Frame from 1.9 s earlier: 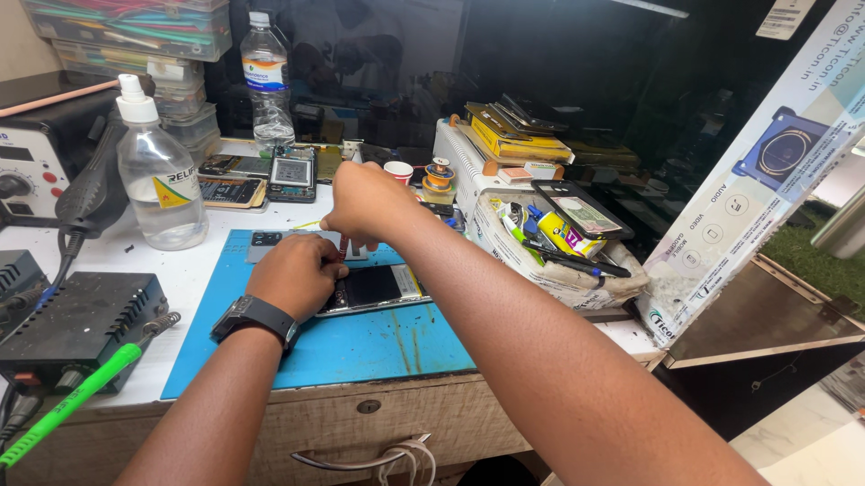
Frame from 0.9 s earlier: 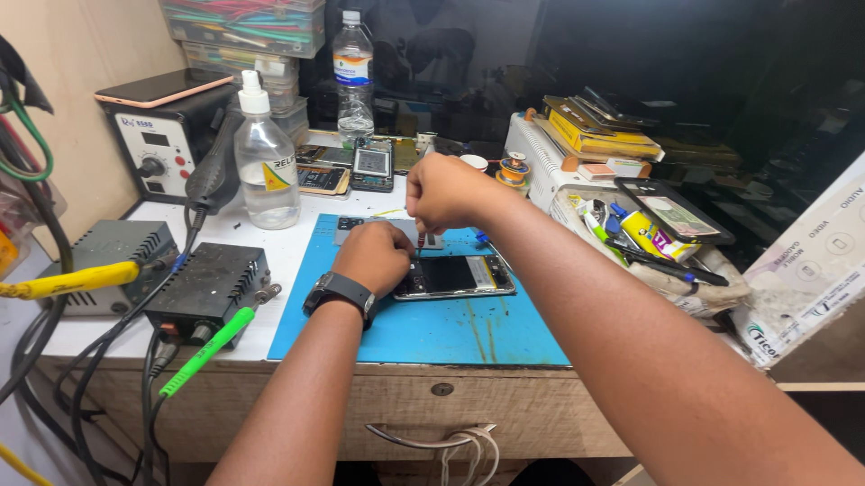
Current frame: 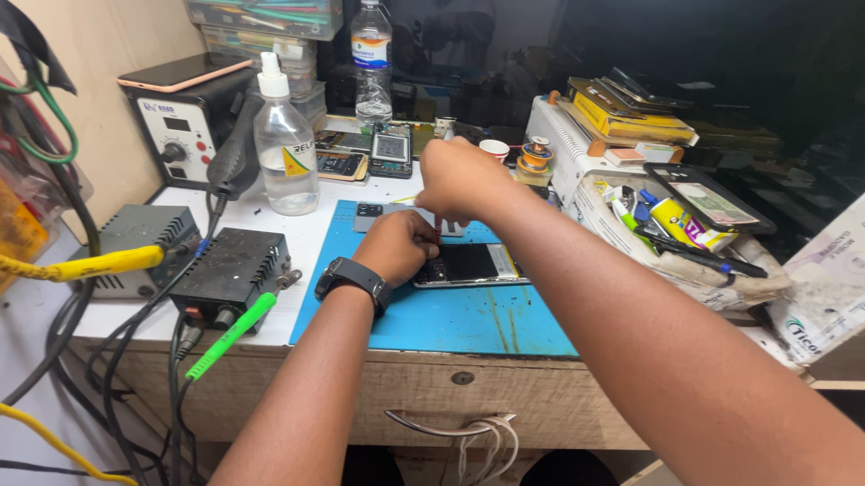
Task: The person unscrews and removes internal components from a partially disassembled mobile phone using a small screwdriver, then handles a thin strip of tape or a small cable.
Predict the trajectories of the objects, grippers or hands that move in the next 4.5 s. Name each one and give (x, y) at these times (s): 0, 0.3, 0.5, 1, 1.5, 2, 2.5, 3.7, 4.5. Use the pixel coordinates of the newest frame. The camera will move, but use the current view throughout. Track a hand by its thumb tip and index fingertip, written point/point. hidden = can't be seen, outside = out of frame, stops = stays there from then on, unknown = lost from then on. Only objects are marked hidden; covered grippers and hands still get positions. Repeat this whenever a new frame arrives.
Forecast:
small red screwdriver: (438, 220) (438, 221) (446, 219) (439, 225) (446, 206) (447, 208) (450, 213) (423, 217) (419, 221)
left hand: (433, 252)/(436, 239) (435, 254)/(442, 244) (437, 252)/(441, 243) (437, 252)/(441, 245) (438, 250)/(441, 242) (437, 248)/(442, 242) (432, 247)/(441, 243) (407, 226)/(419, 226) (409, 223)/(420, 228)
right hand: (430, 201)/(443, 202) (427, 215)/(434, 204) (428, 205)/(443, 187) (427, 211)/(431, 197) (443, 220)/(423, 191) (452, 207)/(436, 202) (444, 211)/(465, 205) (428, 209)/(425, 195) (421, 212)/(421, 196)

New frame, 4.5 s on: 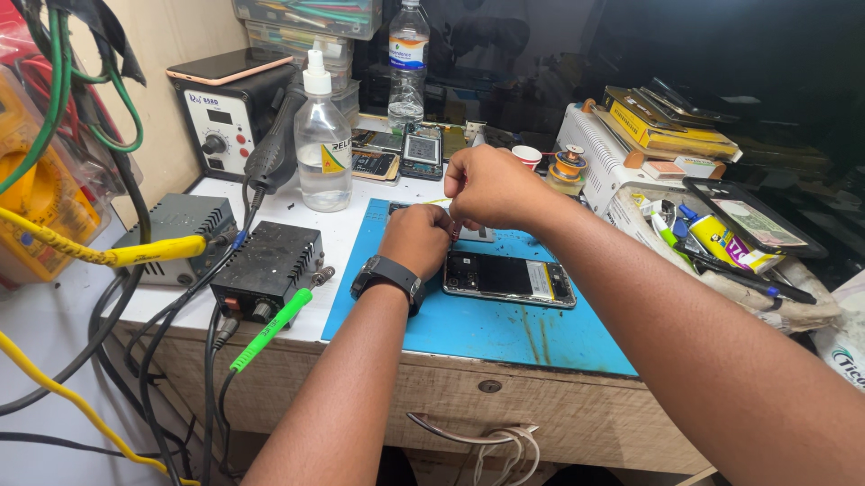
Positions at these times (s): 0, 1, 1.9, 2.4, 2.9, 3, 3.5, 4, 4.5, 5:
small red screwdriver: (456, 225) (451, 225) (457, 223) (488, 238) (484, 236) (483, 236) (483, 237) (482, 237) (485, 222) (489, 230)
left hand: (442, 227)/(453, 232) (420, 219)/(439, 216) (426, 220)/(442, 220) (429, 224)/(443, 223) stops
right hand: (458, 216)/(458, 201) (450, 206)/(460, 212) (466, 229)/(461, 213) (485, 231)/(495, 224) (484, 229)/(493, 225) (484, 228)/(491, 224) (462, 230)/(495, 233) (472, 225)/(494, 225) (489, 233)/(478, 216) (481, 247)/(493, 225)

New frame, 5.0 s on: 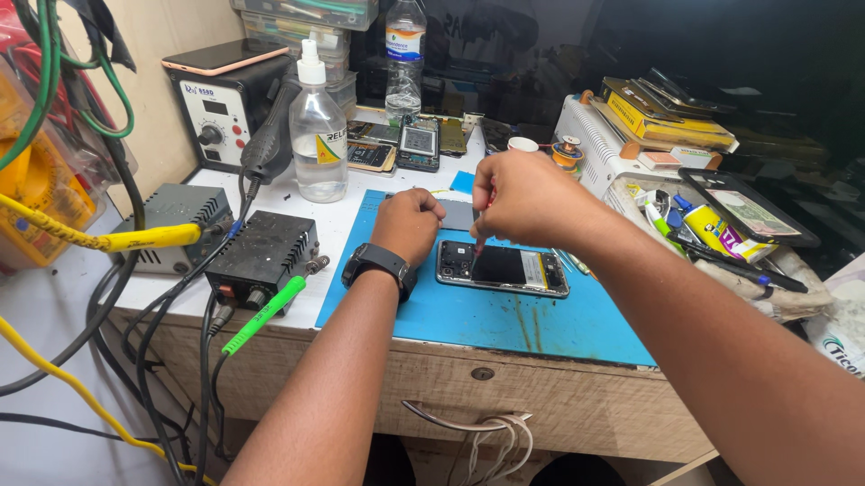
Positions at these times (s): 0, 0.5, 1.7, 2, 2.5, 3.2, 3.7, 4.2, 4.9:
small red screwdriver: (485, 220) (480, 231) (482, 223) (484, 218) (465, 206) (461, 207) (455, 223) (452, 224) (455, 217)
right hand: (478, 236)/(490, 214) (479, 246)/(485, 226) (473, 239)/(487, 222) (469, 243)/(488, 223) (453, 226)/(460, 215) (455, 232)/(456, 215) (436, 220)/(462, 217) (439, 216)/(465, 210) (441, 229)/(462, 218)

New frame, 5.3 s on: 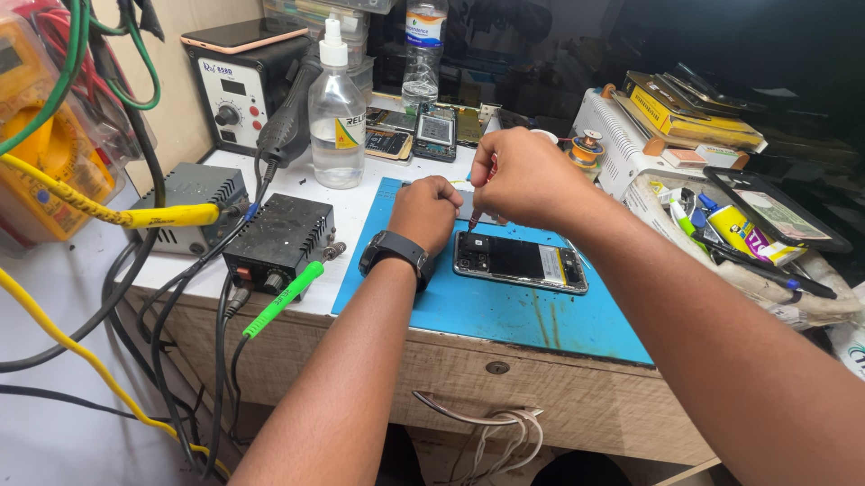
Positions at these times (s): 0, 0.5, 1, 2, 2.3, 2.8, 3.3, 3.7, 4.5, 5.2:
small red screwdriver: (482, 194) (476, 199) (477, 199) (484, 201) (494, 199) (501, 183) (514, 183) (590, 190) (584, 200) (578, 197)
left hand: (447, 204)/(457, 203) (446, 202)/(458, 202) (446, 198)/(455, 196) (447, 192)/(448, 188) (448, 194)/(449, 188) (461, 207)/(473, 202) (471, 214)/(473, 205) (471, 223)/(484, 223) (479, 203)/(482, 204) (475, 169)/(463, 176)
right hand: (485, 205)/(488, 190) (475, 211)/(481, 199) (474, 218)/(466, 189) (479, 208)/(483, 202) (488, 198)/(493, 195) (501, 176)/(508, 172) (510, 175)/(525, 171) (581, 184)/(596, 183) (574, 194)/(585, 194) (568, 193)/(588, 184)

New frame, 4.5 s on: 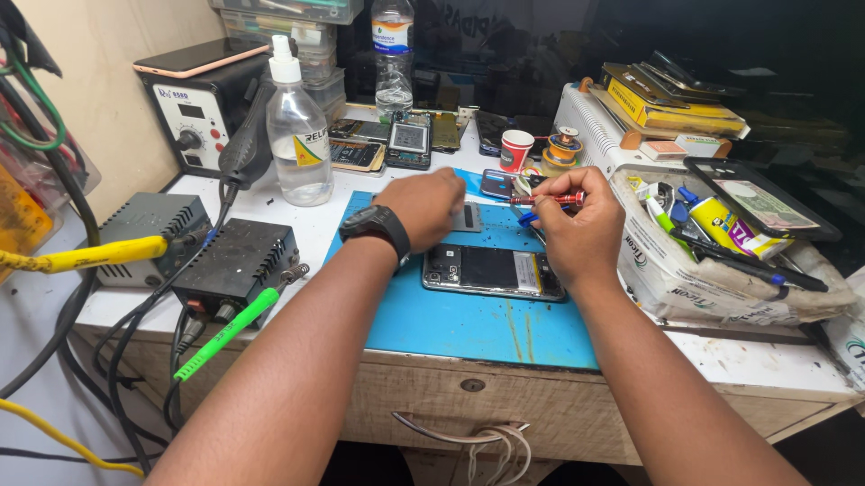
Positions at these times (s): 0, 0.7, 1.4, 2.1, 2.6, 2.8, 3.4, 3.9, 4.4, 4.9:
small red screwdriver: (551, 198) (546, 196) (438, 190) (440, 193) (436, 193) (448, 201) (442, 195) stops
left hand: (446, 209)/(450, 209) (436, 175)/(427, 182) (417, 221)/(429, 218) stops
right hand: (541, 194)/(551, 193) (534, 192)/(555, 181) (432, 189)/(431, 153) (435, 192)/(432, 156) (428, 201)/(435, 167) (428, 191)/(450, 182) (429, 199)/(436, 174) stops

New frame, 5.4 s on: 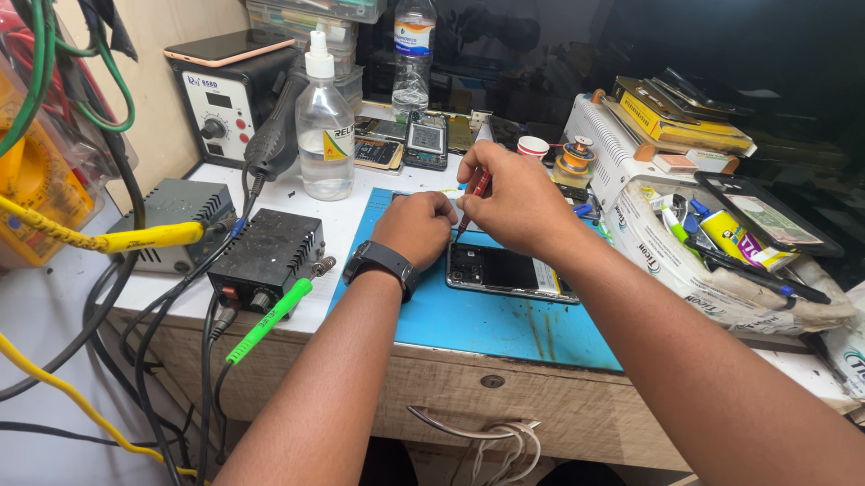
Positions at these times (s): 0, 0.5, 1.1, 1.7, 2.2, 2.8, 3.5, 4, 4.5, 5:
small red screwdriver: (473, 200) (488, 206) (481, 211) (472, 216) (477, 215) (480, 212) (476, 211) (491, 205) stops
right hand: (466, 200)/(469, 182) (473, 213)/(477, 191) (470, 218)/(472, 200) (450, 217)/(472, 204) (453, 224)/(476, 198) (454, 221)/(483, 194) (468, 223)/(456, 189) (483, 207)/(492, 192) (483, 212)/(491, 197) (485, 214)/(492, 198)

